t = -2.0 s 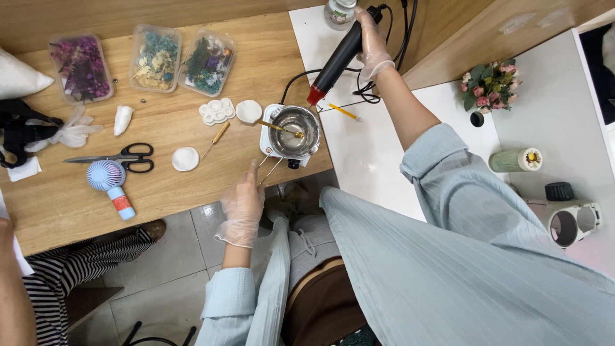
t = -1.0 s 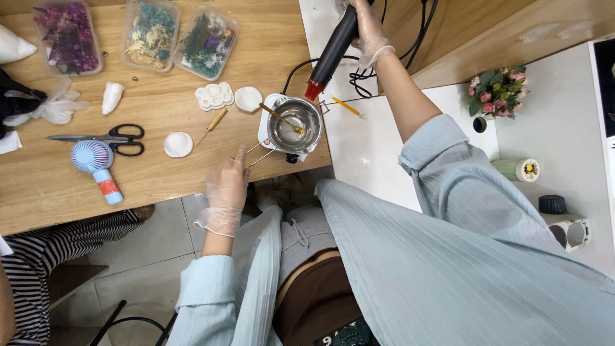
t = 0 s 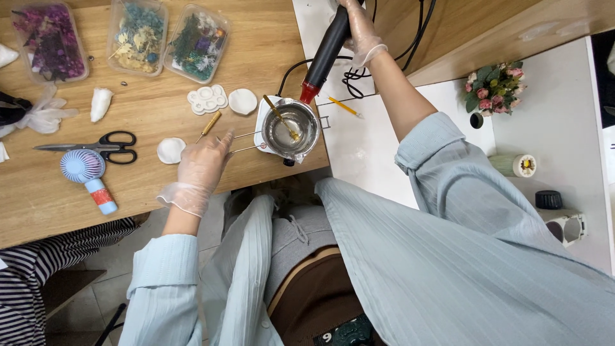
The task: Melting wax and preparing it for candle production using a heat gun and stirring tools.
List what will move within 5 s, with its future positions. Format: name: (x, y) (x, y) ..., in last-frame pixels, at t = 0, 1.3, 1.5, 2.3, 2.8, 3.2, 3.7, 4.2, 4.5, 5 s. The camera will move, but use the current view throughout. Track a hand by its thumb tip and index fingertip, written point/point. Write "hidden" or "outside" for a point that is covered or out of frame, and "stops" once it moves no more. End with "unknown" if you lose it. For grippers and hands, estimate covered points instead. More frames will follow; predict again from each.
black heat gun with red nozzle: (329, 49) (327, 52) (327, 53) (326, 53) (326, 51) (329, 52) (338, 60) (358, 91) (353, 91) (346, 91)
steel melting pot with wire handle: (290, 129) (293, 131) (293, 131) (294, 131) (293, 130) (292, 129) (286, 129) (281, 133) (279, 138) (277, 140)
left hand: (230, 155)/(231, 131) (228, 148)/(233, 131) (228, 144)/(233, 130) (226, 141)/(232, 128) (226, 142)/(231, 127) (226, 144)/(230, 128) (230, 166)/(230, 141) (251, 189)/(239, 172) (258, 198)/(246, 185) (264, 197)/(262, 189)
right hand: outside/(337, 15) outside/(335, 17) outside/(335, 21) (338, 1)/(330, 23) outside/(333, 20) (343, 3)/(337, 21) (360, 10)/(351, 28) (391, 53)/(381, 64) (386, 55)/(376, 70) (377, 54)/(370, 74)

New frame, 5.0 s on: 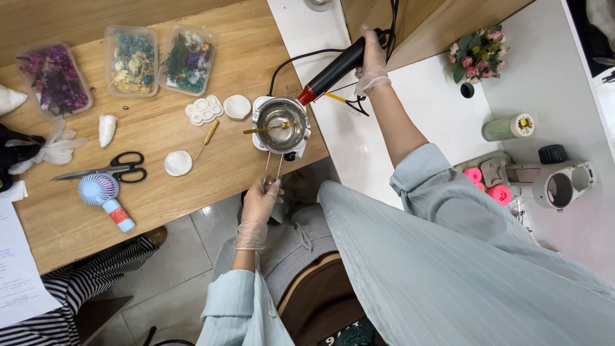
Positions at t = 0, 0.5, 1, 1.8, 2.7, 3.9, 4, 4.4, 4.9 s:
black heat gun with red nozzle: (340, 67) (339, 70) (339, 72) (342, 74) (337, 76) (336, 78) (336, 79) (337, 81) (339, 84)
left hand: (278, 182)/(274, 176) (281, 181)/(280, 180) (283, 182)/(283, 182) (295, 181)/(297, 189) (300, 179)/(302, 188) (303, 181)/(305, 189) (303, 181)/(306, 189) (307, 183)/(306, 191) (305, 185)/(308, 196)
right hand: (365, 24)/(361, 46) (362, 27)/(358, 48) (363, 28)/(357, 47) (366, 31)/(360, 49) (360, 33)/(358, 52) (360, 34)/(352, 53) (360, 35)/(353, 53) (359, 38)/(354, 58) (363, 45)/(358, 64)

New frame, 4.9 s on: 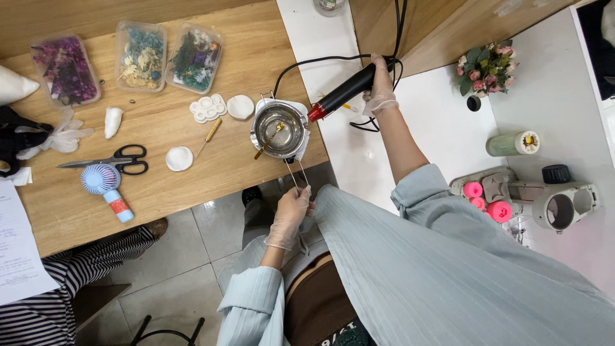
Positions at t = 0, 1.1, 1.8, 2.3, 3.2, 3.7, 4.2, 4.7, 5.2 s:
black heat gun with red nozzle: (349, 89) (353, 96) (355, 101) (356, 102) (355, 99) (356, 100) (359, 98) (360, 97) (366, 103)
left hand: (309, 186)/(311, 198) (310, 190)/(311, 207) (311, 189)/(311, 203) (310, 187)/(312, 200) (312, 187)/(313, 197) (313, 186)/(314, 198) (313, 186)/(315, 197) (315, 185)/(317, 196) (319, 177)/(324, 187)
right hand: (375, 52)/(369, 70) (384, 59)/(377, 78) (389, 67)/(380, 86) (392, 70)/(385, 89) (392, 67)/(385, 85) (392, 67)/(385, 86) (395, 67)/(387, 86) (398, 65)/(390, 83) (403, 73)/(395, 89)

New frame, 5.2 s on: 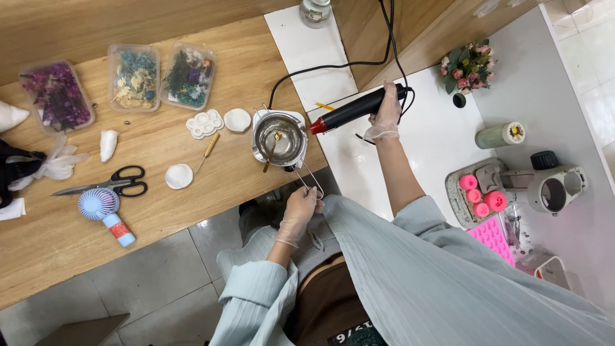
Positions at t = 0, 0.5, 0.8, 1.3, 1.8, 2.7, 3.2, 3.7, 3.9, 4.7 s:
black heat gun with red nozzle: (355, 110) (355, 112) (354, 111) (355, 115) (358, 119) (361, 131) stops
left hand: (314, 187)/(320, 195) (325, 178)/(332, 186) (328, 179)/(335, 188) (334, 174)/(342, 183) (340, 167)/(348, 180) (346, 157)/(354, 169) (346, 143)/(354, 151) stops
right hand: (388, 79)/(381, 94) (387, 87)/(380, 107) (387, 84)/(380, 103) (387, 86)/(382, 106) (391, 93)/(384, 111) (398, 105)/(387, 123) stops

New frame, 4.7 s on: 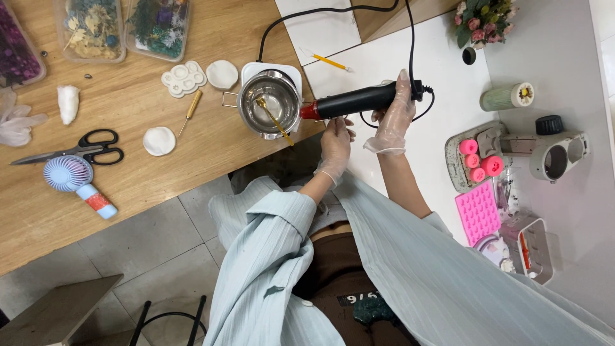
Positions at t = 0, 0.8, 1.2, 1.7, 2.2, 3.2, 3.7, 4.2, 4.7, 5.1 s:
black heat gun with red nozzle: (357, 100) (367, 100) (366, 88) (355, 63) (358, 60) (337, 53) stops
steel melting pot with wire handle: (269, 105) (273, 106) (278, 95) (284, 104) (282, 112) (290, 112) stops
left hand: (341, 116)/(351, 124) (343, 116)/(349, 113) (296, 165)/(303, 158) (202, 123)/(208, 112) (199, 80)/(203, 73) (277, 49)/(271, 53) (273, 49)/(266, 52) (274, 49)/(267, 51) (276, 51)/(270, 52) (276, 56)/(272, 57)
right hand: (404, 73)/(388, 90) (419, 74)/(397, 90) (422, 62)/(398, 77) (408, 25)/(391, 46) (409, 23)/(395, 19) (366, 27)/(366, 20) (365, 27)/(364, 26) (365, 30)/(365, 23) (362, 29)/(363, 26) (369, 32)/(369, 25)

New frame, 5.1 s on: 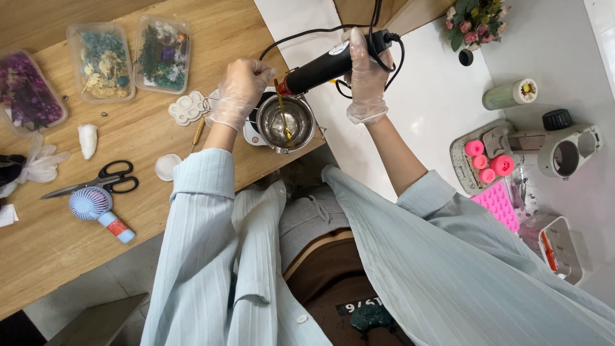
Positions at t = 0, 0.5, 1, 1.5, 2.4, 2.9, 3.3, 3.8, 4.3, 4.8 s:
black heat gun with red nozzle: (327, 66) (327, 64) (329, 65) (335, 64) (343, 52) (334, 47) (331, 44) (324, 42) (320, 67) (316, 73)
gold stirring spoon: (283, 109) (283, 109) (283, 109) (283, 109) (285, 109) (269, 122) (276, 139) (282, 135) stops
left hand: (274, 73)/(270, 75) (273, 69)/(268, 72) (273, 71)/(269, 74) (275, 74)/(271, 76) (291, 74)/(288, 73) (256, 106)/(251, 108) (258, 145)/(255, 150) (223, 142)/(209, 138) (212, 89)/(194, 86) (236, 91)/(225, 98)
right hand: (352, 44)/(353, 37) (354, 35)/(352, 35) (355, 39)/(355, 36) (363, 34)/(361, 37) (373, 10)/(367, 27) (368, 9)/(357, 8) outside/(354, 11) outside/(346, 14) (351, 28)/(339, 51) (343, 34)/(332, 54)

